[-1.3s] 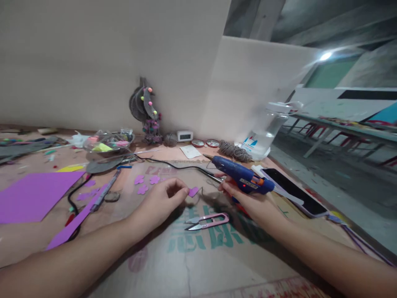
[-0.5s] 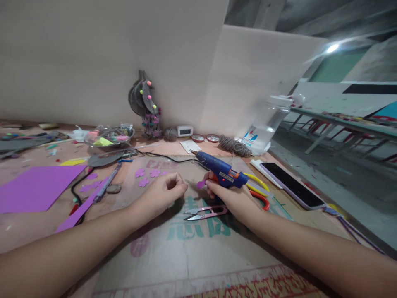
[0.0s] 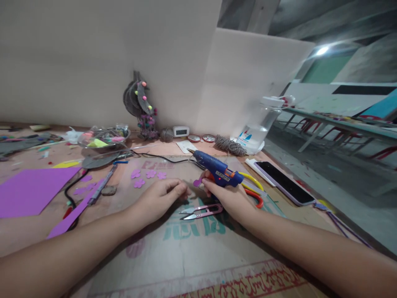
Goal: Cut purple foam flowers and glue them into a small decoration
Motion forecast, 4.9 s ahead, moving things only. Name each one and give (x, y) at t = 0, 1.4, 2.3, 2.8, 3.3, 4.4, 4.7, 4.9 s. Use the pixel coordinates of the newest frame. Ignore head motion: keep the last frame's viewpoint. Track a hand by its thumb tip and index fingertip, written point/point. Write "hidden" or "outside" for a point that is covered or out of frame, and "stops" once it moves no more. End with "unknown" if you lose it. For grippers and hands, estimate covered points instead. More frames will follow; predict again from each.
blue hot glue gun: (216, 170) (225, 175) (217, 180) (216, 180) (216, 180) (215, 181) stops
purple foam flower with gray string: (197, 183) (181, 176) (180, 172) (179, 172) (180, 173) (180, 175) stops
left hand: (187, 187)/(187, 197) (177, 178)/(174, 184) (176, 174)/(171, 182) (175, 173)/(171, 180) (176, 175)/(172, 181) (177, 176)/(174, 183) stops
right hand: (202, 178)/(202, 181) (214, 182)/(212, 180) (207, 188)/(213, 189) (207, 188)/(211, 187) (208, 187)/(208, 187) (206, 187)/(213, 189) (206, 187)/(215, 190) (205, 189)/(216, 192)

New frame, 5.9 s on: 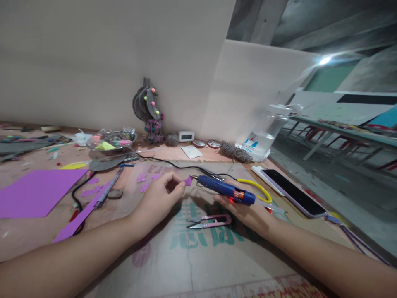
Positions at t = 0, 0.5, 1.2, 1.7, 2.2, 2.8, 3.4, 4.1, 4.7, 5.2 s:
blue hot glue gun: (225, 190) (224, 189) (239, 143) (207, 146) stops
purple foam flower with gray string: (188, 181) (186, 179) (188, 178) (188, 177) (186, 175) (185, 173) (190, 179) (194, 186) (194, 206) (197, 200)
left hand: (184, 184)/(182, 190) (183, 180)/(180, 188) (184, 179)/(181, 186) (184, 177)/(182, 183) (184, 175)/(181, 181) (183, 173)/(181, 179) (187, 179)/(184, 186) (194, 192)/(190, 200) (194, 198)/(202, 195) (189, 186)/(184, 202)
right hand: (213, 194)/(224, 197) (213, 193)/(223, 196) (228, 147)/(223, 152) (206, 150)/(208, 148) (203, 194)/(199, 189) (191, 217)/(190, 223) (195, 195)/(187, 188) (196, 192)/(197, 189) (195, 205)/(194, 208) (198, 199)/(201, 202)

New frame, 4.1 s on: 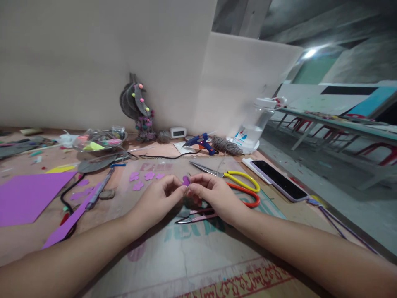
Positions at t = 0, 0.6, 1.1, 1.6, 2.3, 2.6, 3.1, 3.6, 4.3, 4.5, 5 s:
purple foam flower with gray string: (186, 180) (186, 199) (189, 194) (192, 187) stops
left hand: (186, 187)/(183, 194) (187, 192)/(195, 188) (181, 181)/(176, 197) (186, 185)/(182, 195) (189, 192)/(189, 197) (189, 193)/(188, 198) (186, 187)/(180, 203) (187, 187)/(179, 203) (188, 190)/(184, 198) (188, 190)/(184, 200) (190, 195)/(187, 201)
right hand: (188, 186)/(189, 183) (188, 198)/(187, 201) (190, 192)/(193, 195) (193, 187)/(196, 189) (192, 186)/(193, 187) (190, 190)/(193, 192) (192, 185)/(194, 189) (192, 182)/(194, 186) (190, 186)/(192, 191) (191, 184)/(190, 187) (190, 187)/(191, 190)

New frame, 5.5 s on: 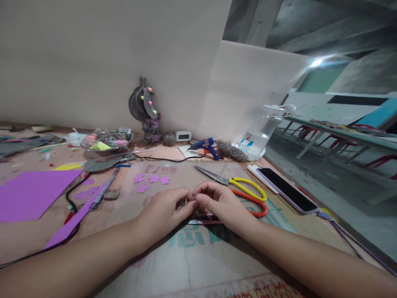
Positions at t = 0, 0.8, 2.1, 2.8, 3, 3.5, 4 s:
purple foam flower with gray string: (194, 199) (197, 197) (198, 188) (194, 196) (194, 198) (196, 199) (197, 200)
left hand: (195, 203)/(193, 209) (195, 203)/(191, 211) (184, 180)/(190, 188) (188, 187)/(187, 195) (190, 190)/(189, 196) (191, 190)/(192, 198) (192, 195)/(191, 196)
right hand: (193, 194)/(195, 195) (197, 189)/(195, 193) (201, 185)/(204, 192) (198, 191)/(200, 197) (197, 192)/(197, 196) (198, 193)/(199, 199) (197, 193)/(199, 199)

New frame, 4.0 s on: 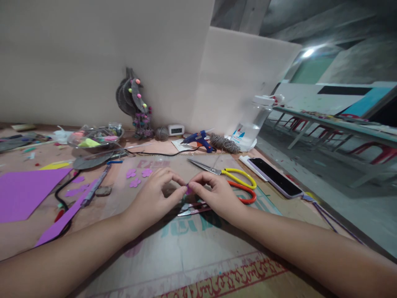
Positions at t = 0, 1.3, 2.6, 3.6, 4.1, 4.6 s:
right hand: (189, 183)/(191, 190) (189, 182)/(192, 188) (186, 187)/(189, 189) (195, 176)/(197, 187) unknown

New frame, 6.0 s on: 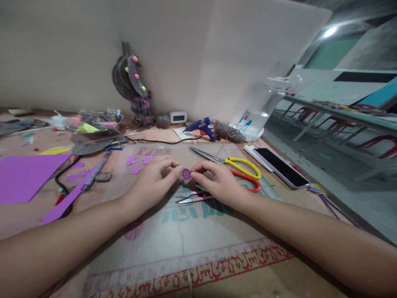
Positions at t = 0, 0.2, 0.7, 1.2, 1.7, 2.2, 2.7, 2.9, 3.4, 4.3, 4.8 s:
left hand: (183, 167)/(183, 174) (180, 163)/(185, 165) (183, 169)/(183, 175) (183, 171)/(181, 174) (186, 169)/(186, 172) (185, 166)/(186, 175) (186, 171)/(185, 176) (185, 169)/(183, 175) stops

